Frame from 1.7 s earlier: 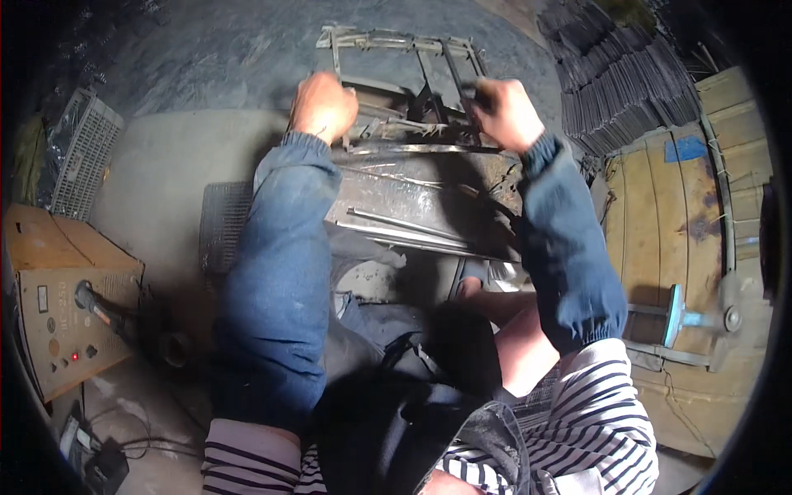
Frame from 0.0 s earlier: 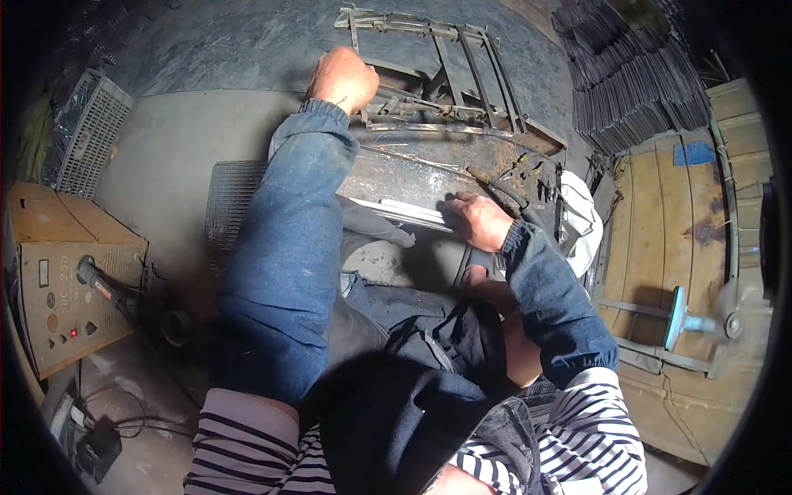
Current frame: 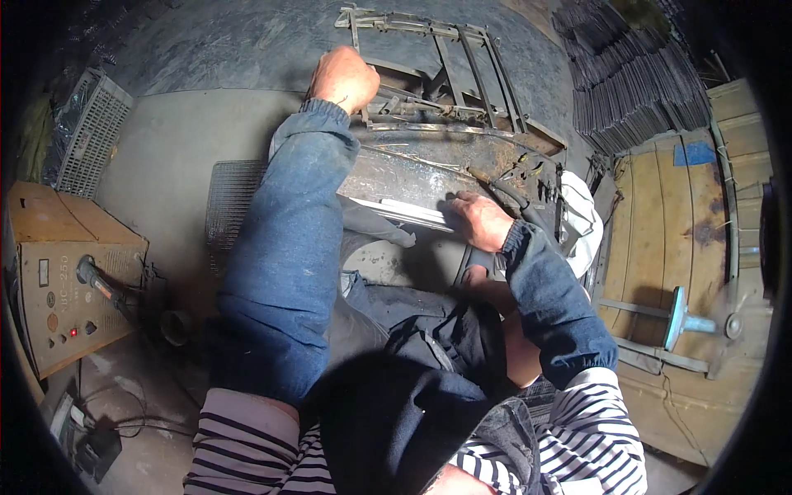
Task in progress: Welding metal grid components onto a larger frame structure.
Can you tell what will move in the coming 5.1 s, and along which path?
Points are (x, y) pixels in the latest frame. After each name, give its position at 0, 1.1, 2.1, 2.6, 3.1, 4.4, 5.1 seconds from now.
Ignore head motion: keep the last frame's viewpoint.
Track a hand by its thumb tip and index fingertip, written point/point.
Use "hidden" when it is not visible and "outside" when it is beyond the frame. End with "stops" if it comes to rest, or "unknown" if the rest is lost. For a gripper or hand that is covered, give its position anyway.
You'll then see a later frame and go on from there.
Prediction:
wire mesh grid panel: (238, 205) (238, 205) (238, 205) (238, 205) (238, 205) (238, 205) (215, 227)
flat metal strip: (427, 212) (451, 177) (445, 67) (433, 66) stops
flat metal strip: hidden hidden (431, 195) (434, 198) (421, 48) (372, 65) (372, 65)
left hand: (370, 68)/(350, 68) (372, 72)/(350, 72) (376, 73)/(361, 74) (371, 71)/(357, 72) (374, 77)/(356, 75) (250, 111)/(238, 126) (252, 265)/(250, 267)
right hand: (459, 225)/(447, 206) (464, 195)/(463, 181) (433, 74)/(437, 52) (461, 207)/(452, 195) (448, 86)/(443, 60) (464, 105)/(462, 70) (497, 205)/(498, 193)

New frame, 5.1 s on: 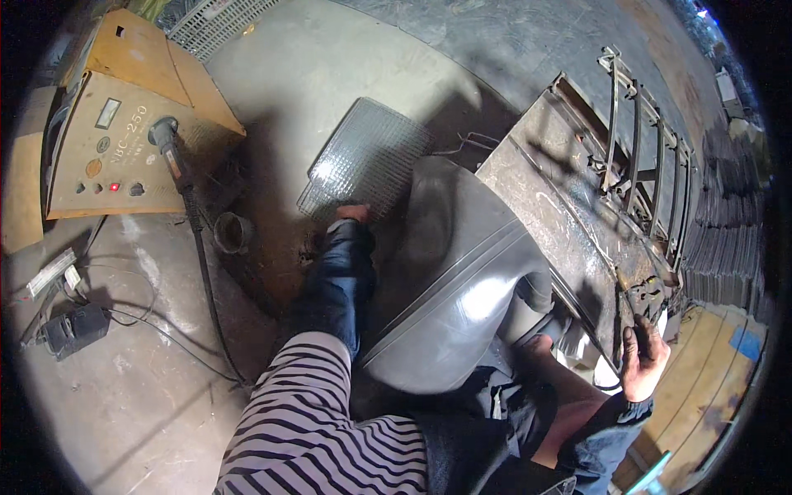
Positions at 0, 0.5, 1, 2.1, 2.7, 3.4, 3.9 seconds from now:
wire mesh grid panel: (364, 161) (312, 149) (672, 169) (655, 181) stops
welding torch: hidden hidden hidden (665, 365) (657, 336) stops
rotating metal frame jig: (646, 167) (646, 167) (646, 167) (644, 185) stops
left hand: (377, 216)/(373, 216) (301, 132)/(298, 132) (622, 122)/(616, 115) (647, 243)/(668, 235) stops
right hand: (634, 332)/(639, 322) (639, 345)/(655, 330) (708, 260)/(718, 246) (641, 389)/(654, 375) (642, 358)/(653, 347) stops

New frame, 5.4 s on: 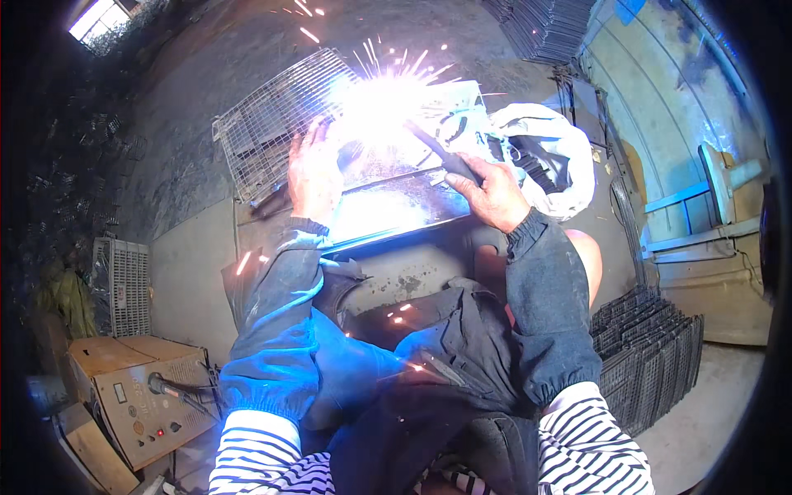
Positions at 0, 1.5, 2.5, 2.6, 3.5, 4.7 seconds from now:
welding torch: (445, 156) (446, 158) (445, 158) (445, 157) (450, 152) (411, 176)
left hand: (332, 152)/(332, 123) (327, 152)/(328, 125) (326, 150)/(331, 124) (327, 151)/(331, 124) (329, 151)/(330, 125) (318, 164)/(318, 139)
right hand: (450, 179)/(458, 153) (450, 180)/(457, 159) (452, 182)/(462, 161) (450, 182)/(460, 160) (455, 181)/(462, 158) (417, 204)/(420, 174)

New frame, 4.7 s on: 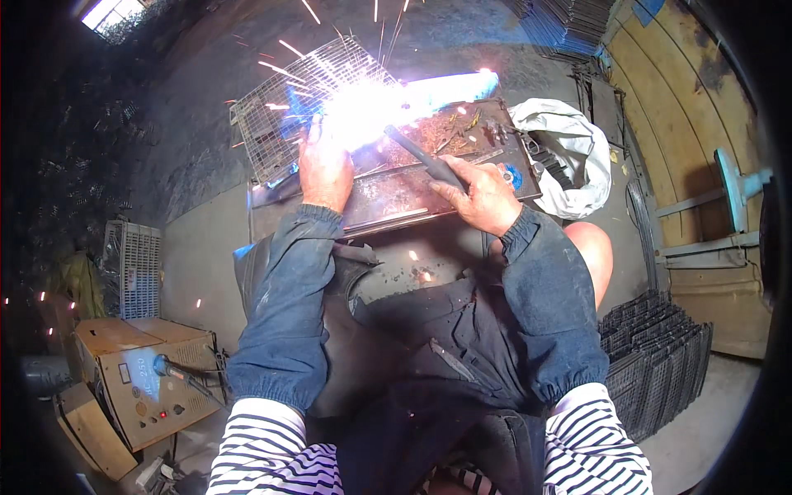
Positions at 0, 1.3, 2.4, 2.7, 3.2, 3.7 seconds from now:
welding torch: (429, 162) (407, 173) (414, 163) (400, 179) (377, 192) (380, 192)
left hand: (337, 149)/(337, 124) (324, 153)/(315, 128) (324, 154)/(316, 127) (294, 185)/(285, 158) (293, 185)/(290, 159) (297, 184)/(297, 156)
right hand: (435, 190)/(438, 161) (416, 198)/(419, 170) (429, 193)/(433, 165) (421, 207)/(426, 177) (394, 220)/(396, 189) (395, 217)/(395, 192)

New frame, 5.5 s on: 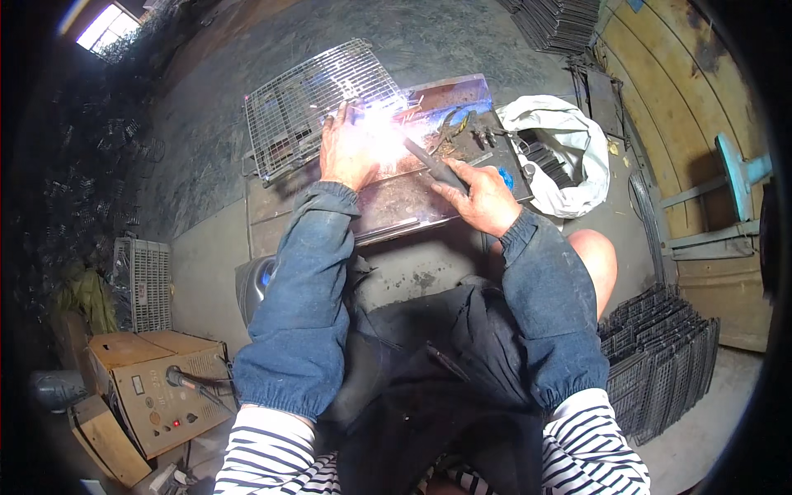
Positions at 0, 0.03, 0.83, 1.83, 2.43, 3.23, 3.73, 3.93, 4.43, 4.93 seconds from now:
welding torch: (433, 163) (429, 162) (428, 160) (403, 161) (401, 161) (380, 183) (381, 181) (404, 162) stops
left hand: (371, 138)/(356, 104) (375, 137)/(356, 104) (374, 144)/(356, 106) (327, 151)/(320, 125) (326, 154)/(321, 134) (304, 178)/(297, 158) (303, 178)/(297, 161) (301, 173)/(294, 153) (306, 177)/(296, 156) (311, 178)/(302, 157)
right hand: (438, 190)/(446, 164) (438, 190)/(446, 164) (438, 187)/(443, 166) (414, 188)/(424, 164) (412, 187)/(417, 164) (390, 207)/(390, 181) (392, 207)/(395, 183) (413, 187)/(419, 162) (414, 180)/(418, 160) (415, 179)/(420, 156)

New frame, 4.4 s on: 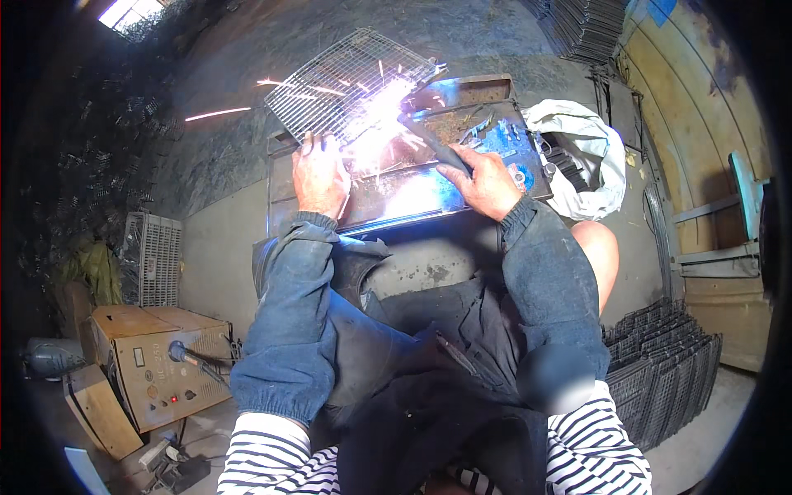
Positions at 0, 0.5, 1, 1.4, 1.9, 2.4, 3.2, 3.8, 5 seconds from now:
wire mesh grid panel: (353, 87) (346, 88) (338, 93) (337, 93) (333, 93) (336, 91) (333, 106) (330, 81) (621, 159)
welding torch: (439, 146) (437, 145) (473, 143) (465, 141) (464, 145) (475, 141) (456, 159) (480, 148) hidden
rotating metal frame jig: (355, 98) (348, 99) (339, 104) (337, 104) (334, 104) (336, 102) (333, 115) (347, 125) (347, 125)
left hand: (334, 158)/(327, 137) (340, 158)/(333, 138) (380, 141)/(379, 106) (379, 140)/(377, 105) (379, 138)/(375, 108) (382, 138)/(380, 105) (281, 123)/(260, 129) (259, 117)/(267, 112) (455, 232)/(484, 245)
right hand: (442, 168)/(447, 150) (443, 168)/(449, 146) (483, 174)/(491, 153) (469, 165)/(478, 145) (466, 164)/(473, 147) (476, 162)/(485, 143) (463, 181)/(469, 152) (501, 167)/(507, 140) (550, 206)/(625, 145)

